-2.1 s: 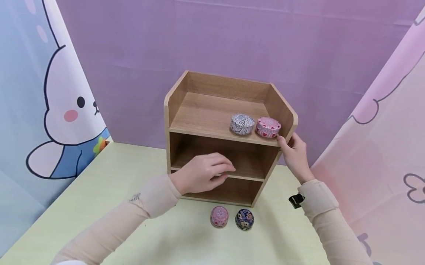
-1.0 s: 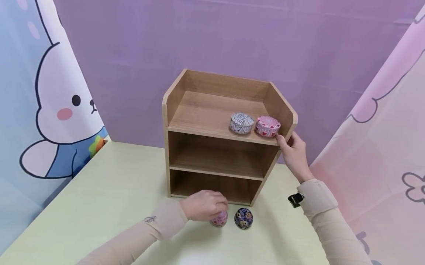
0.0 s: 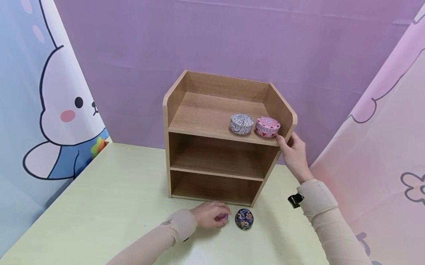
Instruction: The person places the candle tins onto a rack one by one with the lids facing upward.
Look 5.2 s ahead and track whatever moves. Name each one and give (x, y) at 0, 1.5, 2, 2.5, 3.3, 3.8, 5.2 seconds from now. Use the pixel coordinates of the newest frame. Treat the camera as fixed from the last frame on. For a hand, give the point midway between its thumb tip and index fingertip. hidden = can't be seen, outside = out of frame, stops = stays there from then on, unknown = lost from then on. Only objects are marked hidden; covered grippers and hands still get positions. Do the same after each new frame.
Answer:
pink heart-patterned candle tin: (220, 217) hidden hidden (220, 212) (214, 197) (212, 194) (210, 192)

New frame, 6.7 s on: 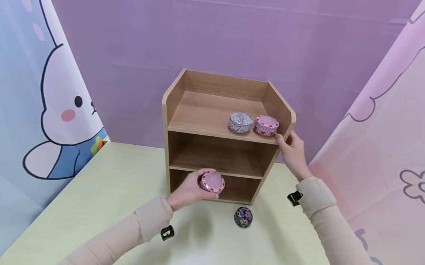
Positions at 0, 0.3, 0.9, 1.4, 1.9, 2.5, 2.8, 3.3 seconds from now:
pink heart-patterned candle tin: (212, 183) (213, 184) (214, 181) (217, 164) (216, 145) (217, 122) (217, 114) hidden
left hand: (217, 184) (218, 186) (218, 182) (221, 166) (220, 145) (221, 122) (221, 115) unknown

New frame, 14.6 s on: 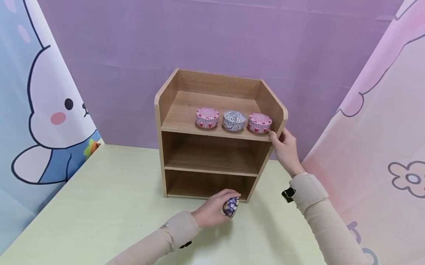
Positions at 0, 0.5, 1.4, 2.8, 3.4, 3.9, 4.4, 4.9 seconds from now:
dark blue floral candle tin: (230, 206) (227, 201) (224, 197) (221, 199) (218, 196) (210, 189) (199, 181) (190, 169)
left hand: (234, 207) (232, 202) (228, 198) (225, 200) (222, 198) (214, 190) (203, 182) (194, 168)

